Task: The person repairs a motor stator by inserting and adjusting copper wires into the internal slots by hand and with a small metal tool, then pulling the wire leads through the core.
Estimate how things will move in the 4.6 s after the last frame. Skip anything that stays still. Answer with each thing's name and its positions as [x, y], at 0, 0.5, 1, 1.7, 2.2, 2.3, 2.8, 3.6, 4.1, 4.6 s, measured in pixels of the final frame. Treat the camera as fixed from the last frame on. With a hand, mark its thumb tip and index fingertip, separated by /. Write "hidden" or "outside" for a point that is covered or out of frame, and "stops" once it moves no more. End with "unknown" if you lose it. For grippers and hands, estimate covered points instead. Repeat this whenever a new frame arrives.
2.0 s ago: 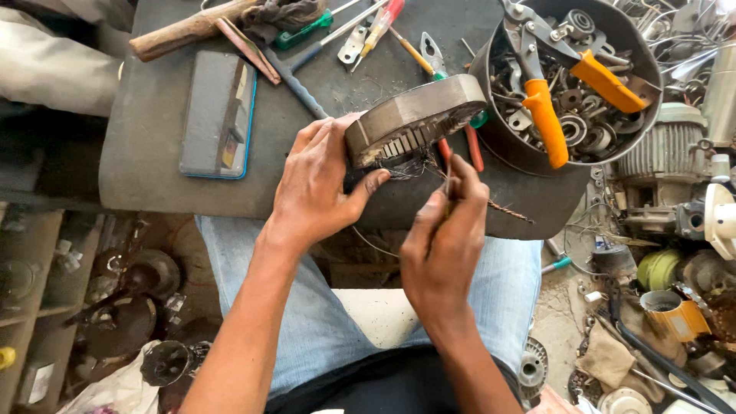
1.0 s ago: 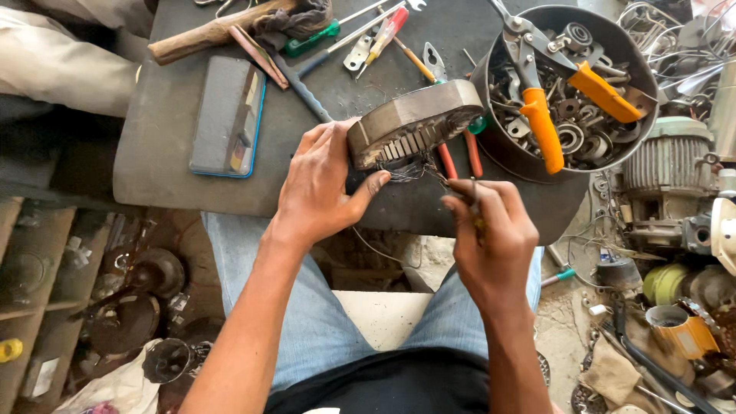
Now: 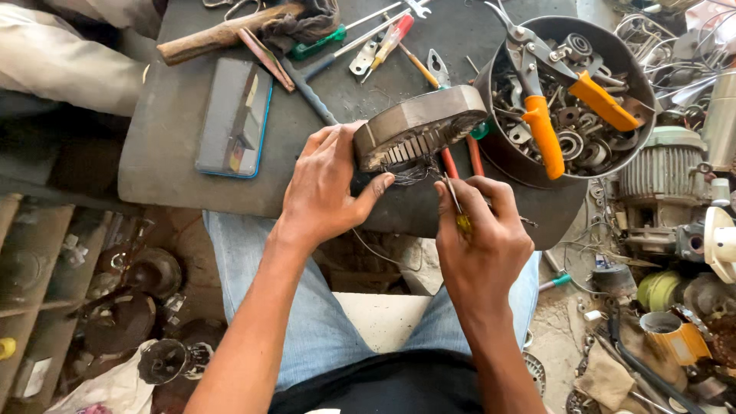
small yellow-handled screwdriver: [461, 216] [493, 220] [542, 249] [427, 239] [418, 211] [420, 212] [419, 212] [413, 216] stops
right hand: [441, 188]/[452, 181] [465, 197]/[471, 191] [547, 209]/[536, 209] [411, 235]/[428, 210] [400, 198]/[402, 175] [403, 197]/[402, 179] [403, 195]/[399, 178] [405, 200]/[404, 184] [409, 206]/[406, 189] [404, 208]/[403, 184]

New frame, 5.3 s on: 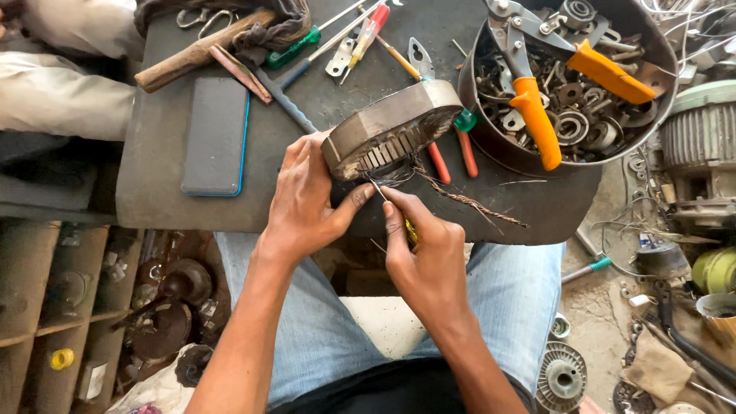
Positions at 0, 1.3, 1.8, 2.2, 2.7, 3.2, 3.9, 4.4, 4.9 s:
small yellow-handled screwdriver: [403, 220] [406, 227] [402, 229] [396, 227] [383, 218] [382, 221] [392, 228] stops
right hand: [388, 205]/[385, 185] [387, 212]/[382, 191] [384, 216]/[385, 187] [382, 212]/[379, 187] [377, 226]/[378, 189] [377, 215]/[382, 181] [382, 212]/[389, 189] stops

